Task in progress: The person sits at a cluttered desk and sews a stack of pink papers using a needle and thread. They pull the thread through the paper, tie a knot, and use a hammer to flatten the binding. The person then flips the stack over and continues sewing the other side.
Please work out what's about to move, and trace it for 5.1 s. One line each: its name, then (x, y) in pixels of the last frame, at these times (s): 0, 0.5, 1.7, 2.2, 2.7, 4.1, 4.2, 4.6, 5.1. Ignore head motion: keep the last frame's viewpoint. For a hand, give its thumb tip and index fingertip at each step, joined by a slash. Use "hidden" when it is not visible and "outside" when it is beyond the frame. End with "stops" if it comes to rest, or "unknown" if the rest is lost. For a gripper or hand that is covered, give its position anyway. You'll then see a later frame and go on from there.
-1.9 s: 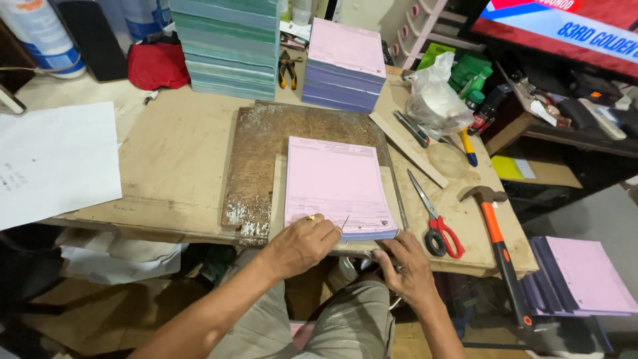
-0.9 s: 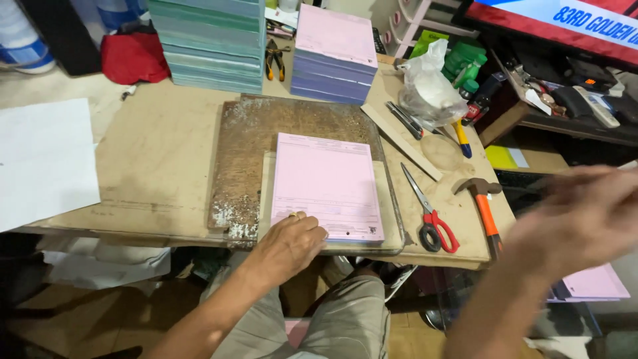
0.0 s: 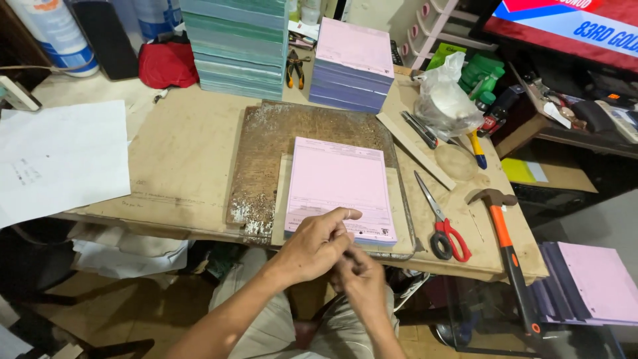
stack of pink forms with punched holes: (340, 190) (335, 207) (335, 207) (334, 208) (334, 207) (342, 209) stops
white binding thread: hidden (341, 257) (365, 257) (348, 256) (306, 266) hidden hidden (334, 280) hidden
left hand: (351, 237)/(360, 218) (331, 271)/(331, 261) (349, 274)/(349, 276) (339, 285)/(343, 294) (275, 276)/(251, 306) (224, 261)/(214, 245) (251, 260)/(246, 241) (270, 265)/(279, 230) (265, 265)/(267, 224)
right hand: (337, 259)/(339, 251) (377, 247)/(370, 259) (394, 236)/(385, 246) (349, 225)/(356, 242) (352, 235)/(358, 250) (387, 309)/(377, 312) (378, 305)/(371, 302) (369, 262)/(355, 259) (355, 246)/(369, 223)

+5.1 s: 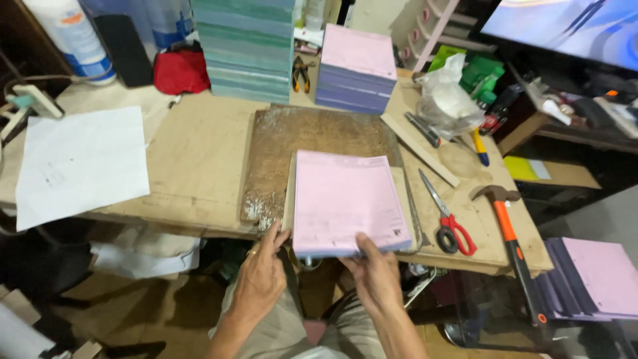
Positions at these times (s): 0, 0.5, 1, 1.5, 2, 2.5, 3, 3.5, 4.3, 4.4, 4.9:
stack of pink forms with punched holes: (348, 202) (360, 297) (366, 176) (371, 177) (375, 186) (391, 177) (384, 165) (375, 170) (366, 176) (366, 174) (386, 166)
white binding thread: hidden hidden hidden hidden hidden hidden (395, 132) (384, 148) (369, 157) (370, 158) (390, 193)
left hand: (276, 258)/(277, 219) (307, 284)/(315, 264) (327, 176)/(320, 159) (327, 179)/(322, 173) (384, 185)/(385, 154) (390, 171)/(390, 157) (348, 159)/(339, 151) (339, 159)/(329, 149) (342, 187)/(331, 171) (343, 186)/(329, 166) (347, 162)/(334, 143)
right hand: (361, 237)/(373, 216) (413, 284)/(399, 273) (410, 191)/(414, 173) (404, 202)/(402, 188) (404, 207)/(404, 197) (431, 261)/(436, 244) (398, 201)/(406, 189) (399, 187)/(401, 183) (372, 165)/(375, 147) (384, 167)/(382, 153) (411, 184)/(417, 175)

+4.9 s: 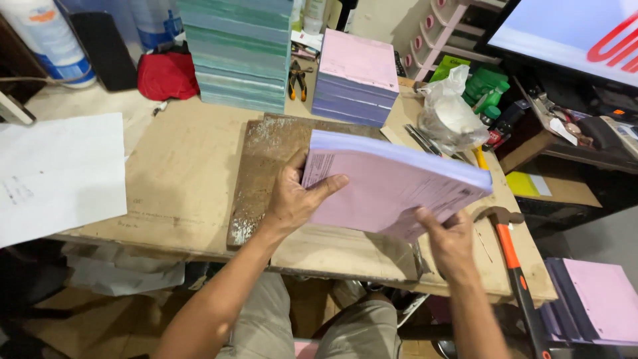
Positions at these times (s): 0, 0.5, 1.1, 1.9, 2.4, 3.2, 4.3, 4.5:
stack of pink forms with punched holes: (389, 187) (375, 188) (381, 171) (345, 212) (351, 210) (354, 210) (338, 199) (340, 202)
white binding thread: (394, 221) (408, 247) (376, 260) (337, 276) stops
left hand: (348, 186)/(334, 164) (326, 198)/(319, 182) (339, 136)/(337, 122) (342, 162)/(353, 154) (314, 219)/(306, 200) (322, 219)/(313, 201) (310, 252)/(301, 235) (304, 224)/(302, 212)
right hand: (416, 209)/(422, 200) (408, 223)/(409, 219) (402, 231)/(401, 229) (370, 271)/(356, 275) (428, 246)/(425, 238) (395, 228)/(404, 202) unknown

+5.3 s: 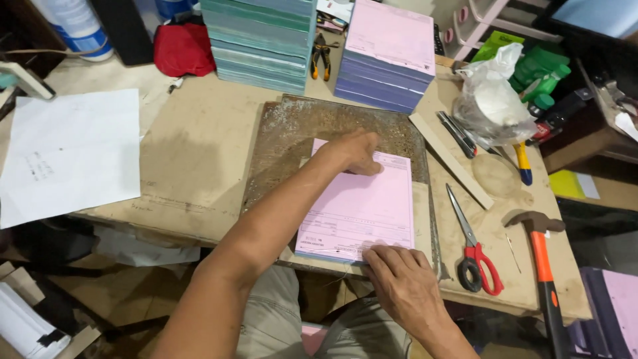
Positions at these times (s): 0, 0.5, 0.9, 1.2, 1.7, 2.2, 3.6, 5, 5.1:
claw hammer with orange and black handle: (545, 279) (545, 279) (554, 274) (549, 270) (504, 332) (493, 321) (403, 306) (567, 287) (555, 281)
left hand: (378, 171)/(373, 156) (375, 168)/(374, 158) (378, 168)/(374, 158) (384, 173)/(380, 154) (389, 241)/(384, 215) (384, 243)/(382, 215) (352, 223)/(352, 206) (315, 225)/(314, 193) (316, 225)/(315, 193)
right hand: (367, 266)/(366, 251) (368, 267)/(363, 248) (531, 255)/(533, 249) (543, 261)/(550, 264) (492, 332)/(495, 296) (483, 325)/(486, 285) (405, 308)/(402, 272) (558, 281)/(564, 280) (538, 266)/(533, 266)

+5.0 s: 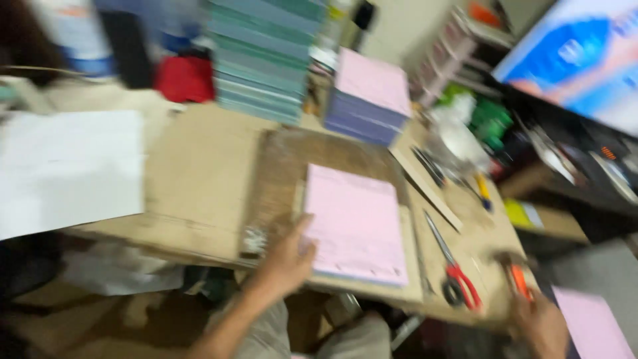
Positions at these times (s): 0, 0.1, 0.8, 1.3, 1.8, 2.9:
claw hammer with orange and black handle: (524, 297) (515, 291) stops
left hand: (312, 242)/(310, 213) (313, 242)/(311, 213) (322, 237)/(315, 209) (325, 173)/(320, 179) (325, 171)/(321, 173) (342, 177)/(327, 179)
right hand: (517, 293)/(521, 293) (500, 280)/(496, 281) (404, 229)/(408, 214) (387, 183)/(385, 191) (386, 182)/(381, 186) (327, 281)/(328, 242)

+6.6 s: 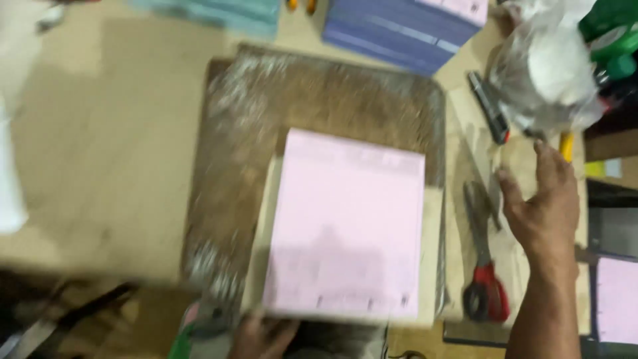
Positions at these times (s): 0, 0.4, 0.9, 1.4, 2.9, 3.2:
white binding thread: hidden hidden outside outside (323, 348) (313, 351)
right hand: (497, 180)/(530, 145) (385, 352)/(380, 335) outside/(329, 348) (336, 352)/outside (329, 308)/(347, 338) (344, 343)/(361, 352)

